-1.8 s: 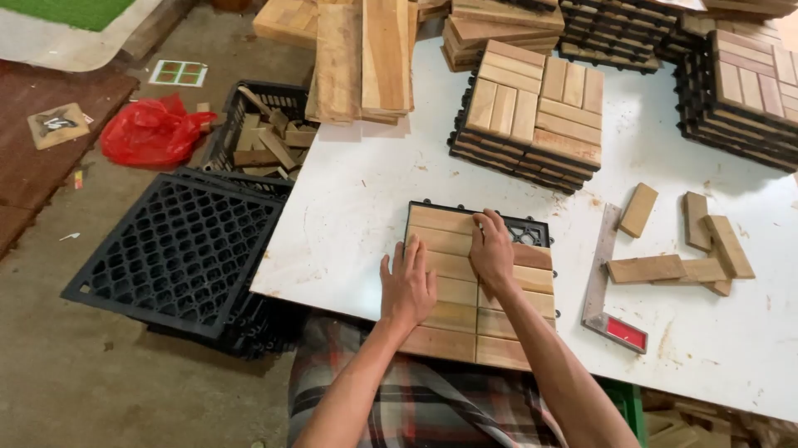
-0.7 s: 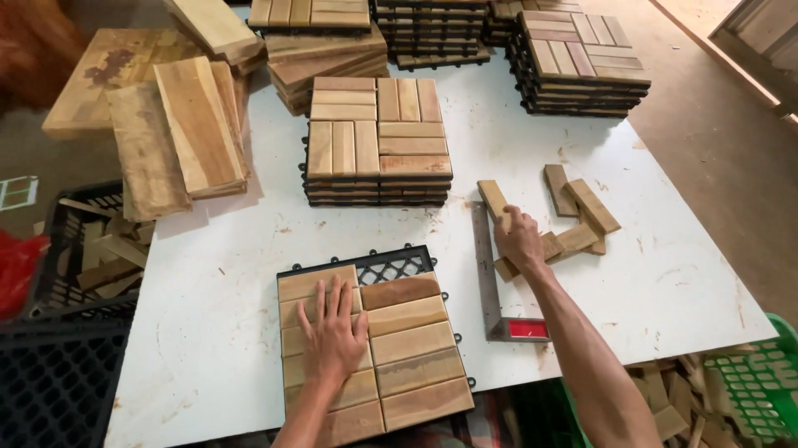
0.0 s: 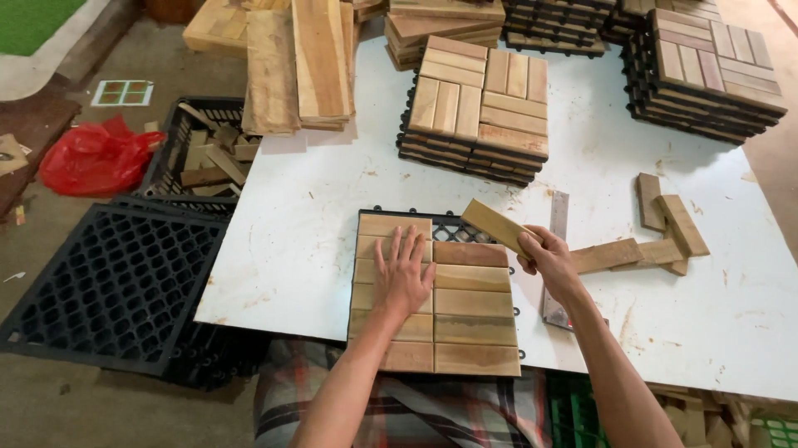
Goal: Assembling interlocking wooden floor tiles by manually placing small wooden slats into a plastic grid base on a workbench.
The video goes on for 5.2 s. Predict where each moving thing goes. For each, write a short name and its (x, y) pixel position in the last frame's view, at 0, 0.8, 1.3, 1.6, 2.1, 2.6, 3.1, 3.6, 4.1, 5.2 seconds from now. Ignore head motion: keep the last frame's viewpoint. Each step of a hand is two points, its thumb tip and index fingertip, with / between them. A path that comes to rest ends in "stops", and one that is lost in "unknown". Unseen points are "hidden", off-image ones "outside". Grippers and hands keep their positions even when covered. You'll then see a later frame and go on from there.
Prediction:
olive-tan wooden slat: (497, 227) (465, 229) (472, 241) stops
pinkish-tan wooden slat: (476, 360) (476, 360) (476, 360) (476, 360) (476, 360) (476, 360) (476, 360) (476, 360) (476, 360) (477, 327)
gray-streaked wooden slat: (475, 330) (475, 330) (475, 330) (475, 330) (475, 330) (475, 330) (475, 330) (475, 330) (475, 330) (459, 333)
left hand: (435, 266)/(424, 240) (434, 267)/(424, 239) (436, 269)/(418, 234) (431, 269)/(407, 233) (403, 274)/(379, 241) (403, 274)/(383, 245) (373, 290)/(370, 258) (424, 340)/(412, 302) (397, 346)/(377, 298) (391, 333)/(372, 285)
right hand: (522, 233)/(516, 229) (460, 232)/(464, 217) (444, 257)/(450, 233) (472, 256)/(482, 232) (460, 254)/(469, 231) (507, 273)/(530, 251) (475, 297)/(489, 267) (445, 344)/(459, 304) (449, 343)/(463, 305) (458, 330)/(473, 320)

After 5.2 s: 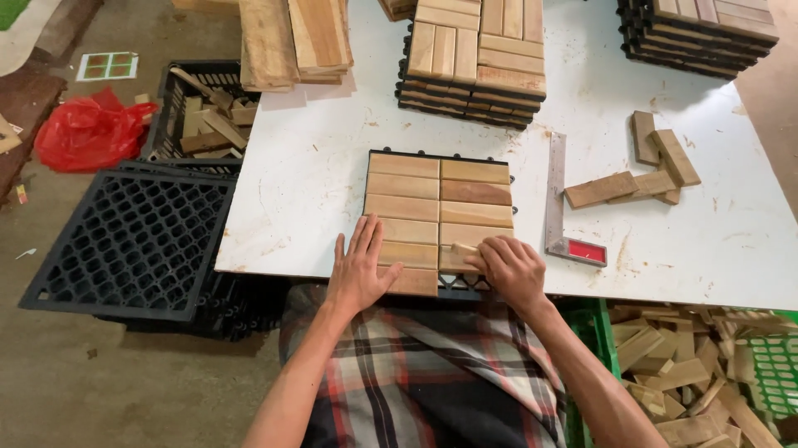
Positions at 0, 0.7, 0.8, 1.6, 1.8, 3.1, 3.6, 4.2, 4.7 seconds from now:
pinkish-tan wooden slat: (484, 255) (484, 242) (482, 240) (484, 249) (488, 241) (486, 268) (503, 270) (473, 266) (467, 271)
gray-streaked wooden slat: (468, 263) (470, 241) (471, 240) (472, 251) (477, 243) (476, 275) (476, 271) (464, 266) (479, 274)
pale wooden slat: (475, 235) (475, 235) (475, 235) (470, 253) (472, 250) (457, 259) stops
right hand: (466, 259)/(480, 250) (475, 263)/(477, 228) (463, 265)/(472, 225) (467, 269)/(477, 234) (467, 260)/(477, 226) (467, 255)/(494, 251) (501, 249)/(507, 240) (460, 272)/(489, 251) (480, 264)/(478, 263)

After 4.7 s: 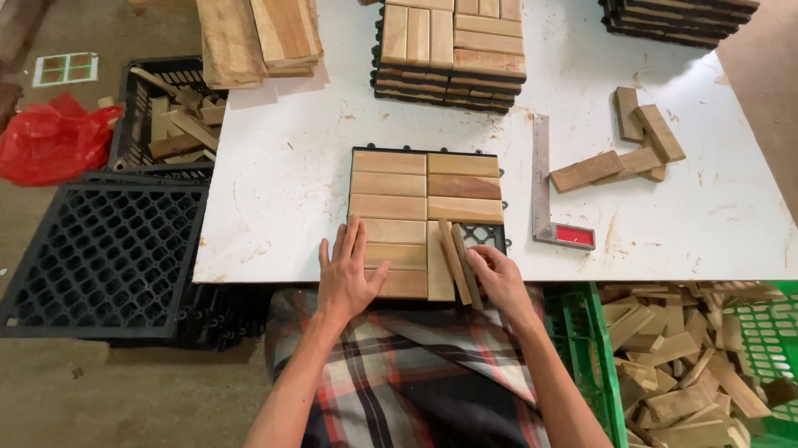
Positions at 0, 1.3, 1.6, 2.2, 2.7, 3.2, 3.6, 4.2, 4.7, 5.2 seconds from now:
pinkish-tan wooden slat: (455, 263) (441, 266) (441, 266) (441, 266) (441, 266) (448, 260) (476, 257) (469, 260) stops
gray-streaked wooden slat: (468, 265) (491, 267) (500, 256) (488, 259) (496, 254) stops
right hand: (468, 255)/(466, 253) (485, 283)/(492, 251) (513, 276)/(498, 240) (480, 276)/(493, 251) (483, 260)/(497, 249) (450, 277)/(455, 258) (481, 264)/(490, 246) (453, 289)/(476, 253) (466, 285)/(479, 254) (470, 281)/(475, 258)

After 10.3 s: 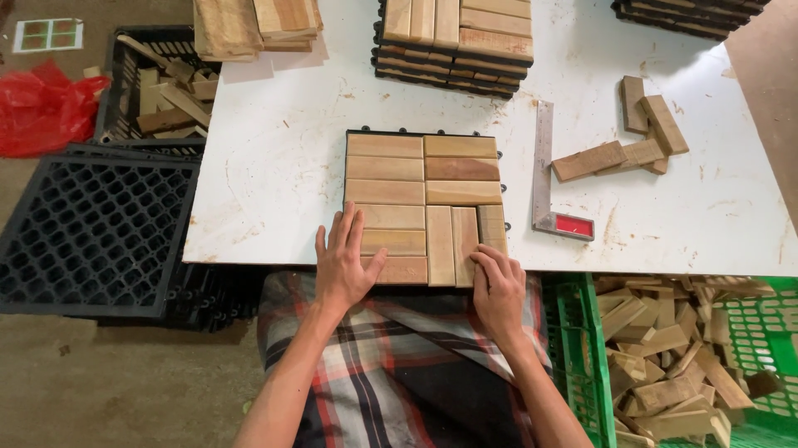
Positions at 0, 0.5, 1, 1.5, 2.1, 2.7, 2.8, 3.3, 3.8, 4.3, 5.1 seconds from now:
pinkish-tan wooden slat: (466, 246) (466, 246) (466, 246) (466, 246) (466, 246) (466, 246) (466, 246) (466, 239) (468, 234) (466, 231) (410, 144)
pale wooden slat: (440, 245) (440, 245) (440, 245) (440, 245) (440, 245) (440, 245) (440, 245) (440, 245) (440, 245) (440, 233) (414, 169)
left hand: (386, 252)/(363, 212) (386, 252)/(363, 213) (386, 253)/(363, 214) (386, 252)/(363, 213) (386, 252)/(363, 213) (386, 252)/(362, 214) (385, 252)/(361, 214) (443, 246)/(429, 207) (384, 227)/(359, 191) (380, 224)/(358, 190) (418, 257)/(393, 206)
right hand: (478, 266)/(471, 257) (478, 266)/(471, 256) (478, 266)/(471, 256) (478, 266)/(471, 257) (477, 267)/(471, 256) (456, 263)/(467, 245) (459, 260)/(468, 244) (455, 229)/(468, 205) (471, 212)/(478, 193) (434, 231)/(439, 206) (425, 244)/(438, 215)

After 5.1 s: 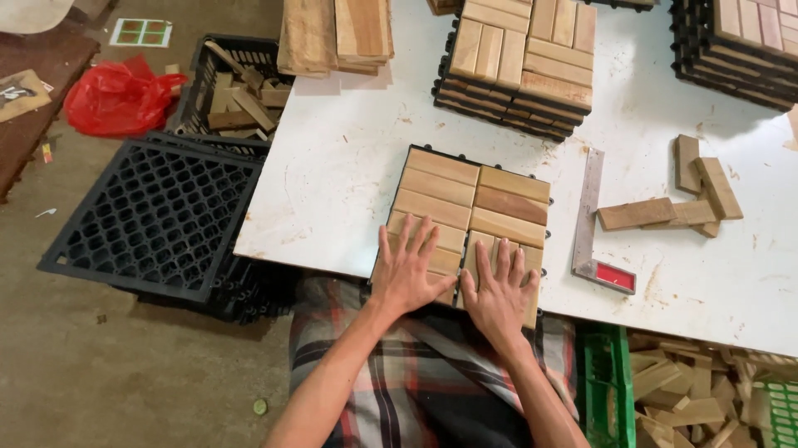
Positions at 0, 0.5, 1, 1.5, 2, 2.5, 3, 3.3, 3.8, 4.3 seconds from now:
black plastic grid tile base with wooden slats: (469, 231) (467, 229) (449, 226) (454, 206) stops
light beige wooden slat: (433, 209) (433, 209) (433, 209) (433, 209) (453, 239) (424, 243) (422, 236) (398, 249) (398, 254) (396, 227)
light tan wooden slat: (438, 188) (438, 188) (438, 188) (438, 188) (438, 188) (398, 242) (396, 243) (391, 258) (394, 274) (372, 276)
light tan wooden slat: (443, 167) (443, 167) (443, 167) (443, 167) (443, 167) hidden hidden hidden (387, 282) (357, 270)
left hand: (456, 284)/(437, 231) (452, 275)/(431, 229) (426, 286)/(421, 274) (433, 266)/(414, 231) (404, 239)/(395, 214) (395, 239)/(388, 217) (388, 233)/(385, 218) (382, 242)/(371, 213) (374, 245)/(350, 224) (367, 239)/(385, 245)
right hand: (463, 273)/(479, 246) (459, 272)/(477, 242) (478, 266)/(490, 239) (435, 280)/(460, 241) (457, 277)/(455, 247) (428, 276)/(442, 243) (427, 258)/(432, 238) (391, 273)/(406, 251) (394, 286)/(399, 251) (415, 239)/(406, 219)

